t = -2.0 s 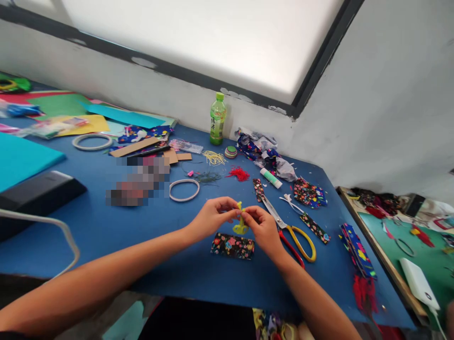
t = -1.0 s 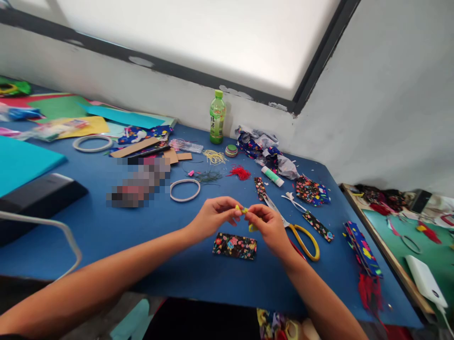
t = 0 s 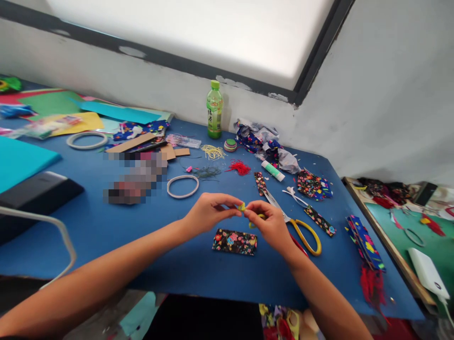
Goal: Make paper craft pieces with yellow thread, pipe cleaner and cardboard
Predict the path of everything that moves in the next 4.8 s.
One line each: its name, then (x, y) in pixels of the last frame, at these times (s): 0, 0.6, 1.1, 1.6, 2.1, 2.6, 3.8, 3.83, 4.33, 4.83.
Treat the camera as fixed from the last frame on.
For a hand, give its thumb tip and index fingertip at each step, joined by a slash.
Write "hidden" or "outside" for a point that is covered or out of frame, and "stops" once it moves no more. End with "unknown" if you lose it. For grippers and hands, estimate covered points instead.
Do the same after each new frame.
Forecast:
small yellow scissors: (248, 213) (248, 220) (245, 222) (244, 215) (243, 209) (239, 215) (243, 215) (243, 215) (243, 213) (245, 207)
left hand: (241, 213)/(243, 207) (242, 216)/(243, 218) (240, 210)/(242, 214) (243, 208)/(245, 208) (244, 208)/(244, 213) (241, 203)/(240, 209) (243, 209)/(241, 216) (243, 208)/(241, 215) (245, 210)/(241, 216) (249, 214)/(244, 215)
right hand: (244, 212)/(244, 212) (241, 218)/(244, 219) (240, 216)/(243, 215) (242, 212)/(244, 213) (243, 212)/(246, 213) (253, 200)/(244, 206) (243, 207)/(243, 204) (244, 207)/(244, 204) (245, 206)/(246, 203) (247, 206)/(248, 204)

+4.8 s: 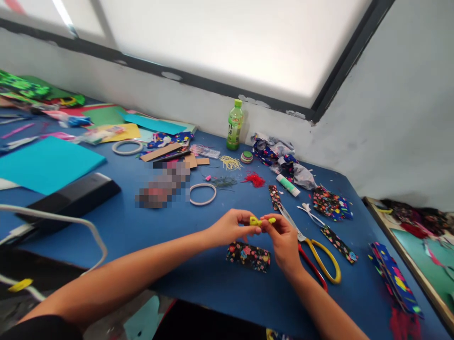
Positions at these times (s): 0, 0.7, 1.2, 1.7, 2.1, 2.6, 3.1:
small yellow scissors: (260, 221) (256, 220) (260, 219) (251, 227) (253, 233) (248, 232) (250, 227)
left hand: (264, 229)/(259, 229) (260, 214)/(257, 223) unknown
right hand: (262, 220)/(263, 218) (257, 225)/(256, 220) (258, 225)/(261, 218) (251, 234)/(251, 232) (253, 234)/(251, 236) (252, 234)/(249, 236) (253, 229)/(250, 230)

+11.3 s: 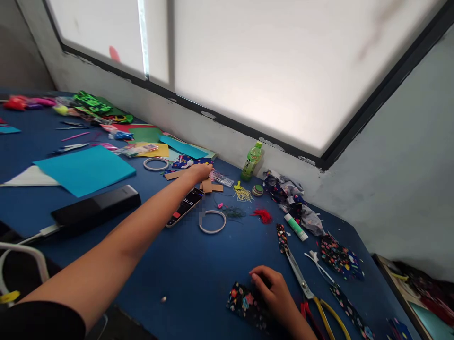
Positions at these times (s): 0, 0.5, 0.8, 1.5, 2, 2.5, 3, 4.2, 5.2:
clear plastic sewing kit case: (223, 178) (223, 178) (223, 178) (248, 224) (244, 231) (246, 230) (247, 229) (241, 223) (226, 235)
left hand: (217, 173)/(217, 167) (225, 181)/(225, 176) (229, 182)/(231, 175) (237, 223)/(236, 224) (226, 229)/(226, 230) (226, 228)/(226, 231) (228, 229)/(226, 231) (238, 226)/(230, 220) (224, 218)/(227, 220)
right hand: (252, 273)/(249, 278) (253, 272)/(249, 278) (253, 269)/(250, 276) (249, 215)/(248, 216) (238, 227)/(242, 224) (237, 225)/(242, 224) (237, 226)/(242, 225) (242, 220)/(242, 219) (236, 218)/(237, 216)

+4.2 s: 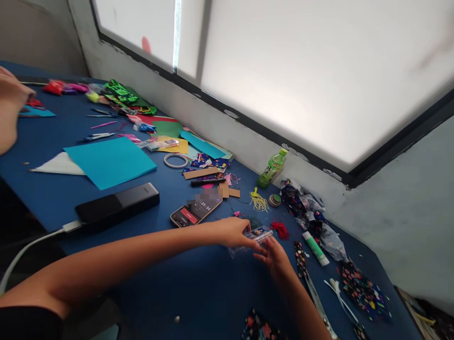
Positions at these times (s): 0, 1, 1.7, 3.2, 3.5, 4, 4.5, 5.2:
small yellow scissors: (255, 193) (255, 193) (255, 193) (255, 193) (255, 193) (255, 193) (256, 193) (248, 232)
clear plastic sewing kit case: (257, 235) (240, 239) (240, 237) (238, 237) (238, 237) (240, 237) (238, 232) (237, 233)
left hand: (260, 246)/(249, 234) (244, 232)/(246, 234) (240, 228)/(242, 228) (236, 228)/(239, 228) (236, 228)/(240, 228) (240, 227)/(242, 226) (239, 225)/(241, 221) (239, 226)/(244, 221)
right hand: (264, 238)/(261, 235) (256, 233)/(255, 229) (245, 252)/(243, 249) (245, 260)/(242, 259) (245, 270)/(242, 256) (260, 237)/(254, 233) (255, 188)/(258, 186) (247, 232)/(251, 236)

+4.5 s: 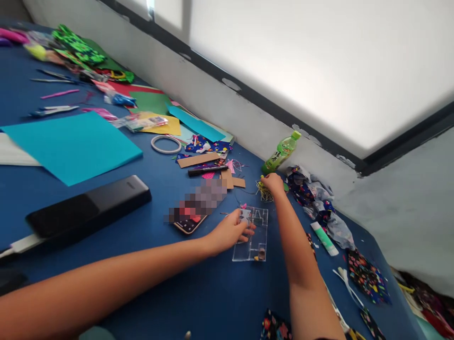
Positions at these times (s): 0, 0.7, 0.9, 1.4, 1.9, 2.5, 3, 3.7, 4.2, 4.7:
small yellow scissors: (262, 182) (261, 232) (258, 235) (255, 232) (258, 231) (253, 237) (266, 214) (248, 171) (251, 176) (251, 176)
clear plastic sewing kit case: (251, 234) (249, 234) (250, 234) (250, 234) (250, 231) (255, 235) (270, 212) (247, 169) (250, 174) (250, 174)
wide black floral fabric-covered rectangle: (277, 328) (277, 328) (277, 328) (277, 328) (277, 328) (277, 328) (277, 328) (277, 328) (277, 328) (278, 305)
left hand: (250, 223)/(251, 218) (249, 224)/(254, 218) (250, 225)/(254, 218) (250, 226)/(254, 219) (250, 221)/(252, 216) (261, 232)/(256, 212) (253, 209)/(253, 212) (256, 204)/(255, 218) (245, 240)/(248, 245) (270, 268)/(266, 264)
right hand: (261, 178)/(264, 175) (260, 231)/(264, 235) (260, 236)/(260, 235) (258, 239)/(253, 228) (266, 232)/(262, 222) (263, 236)/(252, 228) (272, 213)/(266, 206) (252, 161)/(255, 157) outside/(268, 294) (275, 313)/(273, 291)

